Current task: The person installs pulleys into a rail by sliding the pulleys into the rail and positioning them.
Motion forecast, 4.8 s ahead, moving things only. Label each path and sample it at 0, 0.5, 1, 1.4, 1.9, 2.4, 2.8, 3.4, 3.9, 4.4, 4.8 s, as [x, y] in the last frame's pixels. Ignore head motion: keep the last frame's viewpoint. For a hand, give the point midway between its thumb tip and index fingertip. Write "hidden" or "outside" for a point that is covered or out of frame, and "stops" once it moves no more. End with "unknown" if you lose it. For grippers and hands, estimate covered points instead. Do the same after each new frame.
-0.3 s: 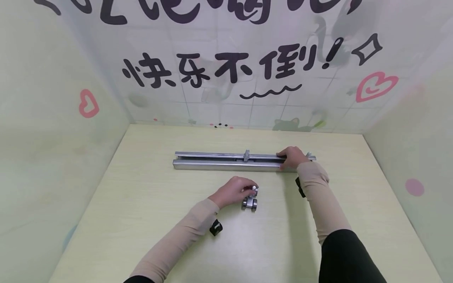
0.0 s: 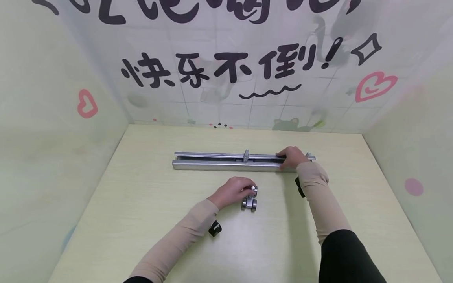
four-wheeled metal pulley with bolt: [249, 200] [248, 198] [226, 194] [218, 194] [219, 195] [219, 195] [219, 195] [211, 191] [188, 182] [172, 180] [163, 177]
left hand: [249, 191] [242, 188] [220, 187] [212, 187] [213, 190] [212, 190] [213, 191] [202, 184] [178, 173] [161, 169] [152, 166]

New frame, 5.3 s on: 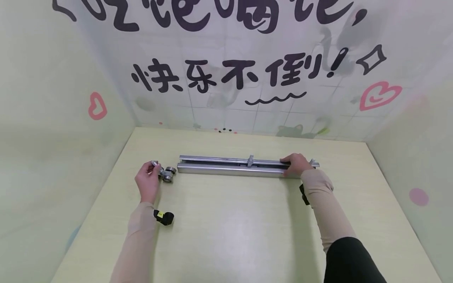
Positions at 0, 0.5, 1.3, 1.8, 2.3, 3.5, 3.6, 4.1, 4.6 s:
four-wheeled metal pulley with bolt: [165, 174] [167, 167] [171, 163] [176, 161] [179, 160] [189, 159] stops
left hand: [152, 163] [155, 157] [162, 152] [169, 152] [172, 152] [183, 152] [184, 152] [186, 153] [187, 154]

